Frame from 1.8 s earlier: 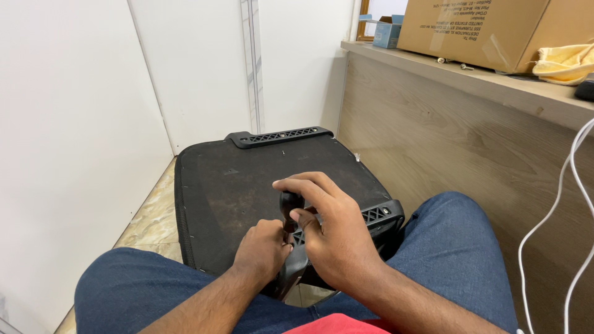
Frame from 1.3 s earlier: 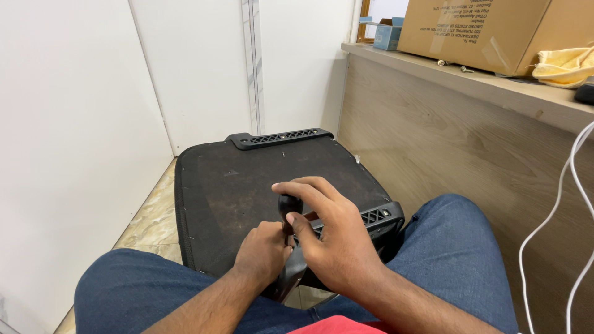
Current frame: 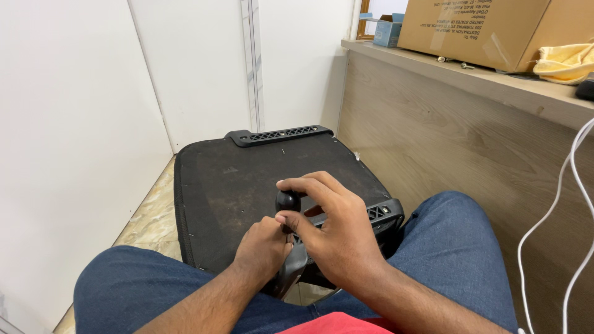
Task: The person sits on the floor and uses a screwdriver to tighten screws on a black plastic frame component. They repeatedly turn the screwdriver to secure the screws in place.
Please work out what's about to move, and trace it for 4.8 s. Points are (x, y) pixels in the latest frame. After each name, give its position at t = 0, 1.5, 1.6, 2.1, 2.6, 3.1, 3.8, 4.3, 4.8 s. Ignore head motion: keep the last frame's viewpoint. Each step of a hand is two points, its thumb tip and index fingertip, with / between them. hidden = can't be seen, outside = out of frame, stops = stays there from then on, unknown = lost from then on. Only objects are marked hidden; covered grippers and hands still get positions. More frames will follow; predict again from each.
black-handled screwdriver: (288, 208) (300, 208) (299, 208) (294, 208) (292, 209) (297, 204) (285, 195) (296, 199) (300, 200)
left hand: (288, 241)/(286, 247) (294, 252)/(288, 253) (295, 250)/(289, 250) (294, 249)/(290, 250) (294, 248)/(290, 250) (293, 247)/(289, 247) (298, 252)/(278, 215) (296, 252)/(289, 228) (294, 256)/(290, 233)
right hand: (280, 216)/(281, 189) (307, 201)/(298, 166) (310, 204)/(295, 178) (296, 199)/(282, 179) (278, 198)/(274, 177) (303, 192)/(288, 169) (285, 197)/(272, 173) (295, 186)/(286, 159) (304, 189)/(293, 171)

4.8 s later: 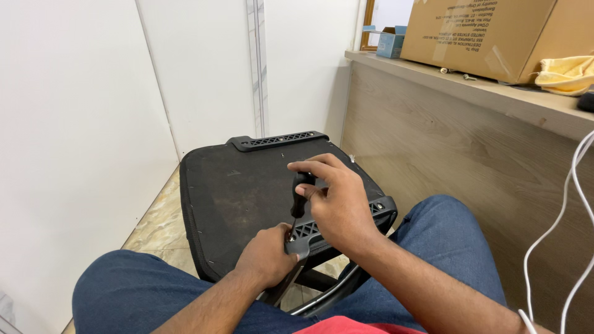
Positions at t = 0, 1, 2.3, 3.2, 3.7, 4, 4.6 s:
right hand: (304, 190)/(293, 173) (291, 191)/(281, 162) (287, 187)/(285, 164) (305, 190)/(291, 161) (303, 190)/(290, 178) (293, 193)/(284, 167) (299, 194)/(286, 172)

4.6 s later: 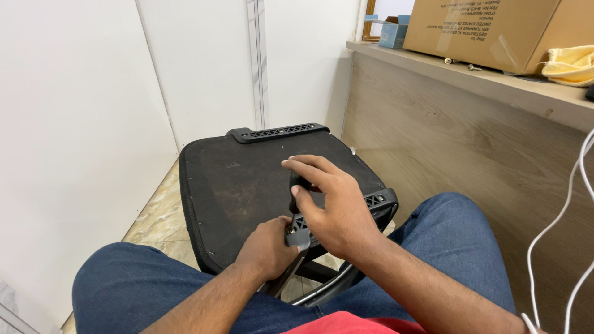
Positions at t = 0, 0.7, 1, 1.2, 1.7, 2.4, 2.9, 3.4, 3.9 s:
black-handled screwdriver: (295, 197) (300, 196) (299, 196) (306, 193) (307, 193) (317, 210) (309, 199) (301, 195) (302, 194)
left hand: (294, 249)/(289, 225) (297, 249)/(292, 227) (296, 250)/(291, 226) (294, 251)/(285, 215) (263, 253)/(263, 230) (274, 265)/(275, 248) (289, 269)/(275, 238) (291, 270)/(275, 239) (292, 268)/(275, 230)
right hand: (300, 190)/(287, 168) (325, 191)/(292, 169) (285, 195)/(300, 169) (300, 182)/(308, 154) (310, 177)/(313, 154) (318, 199)/(319, 196) (311, 189)/(309, 184) (310, 192)/(301, 170) (298, 190)/(299, 156)

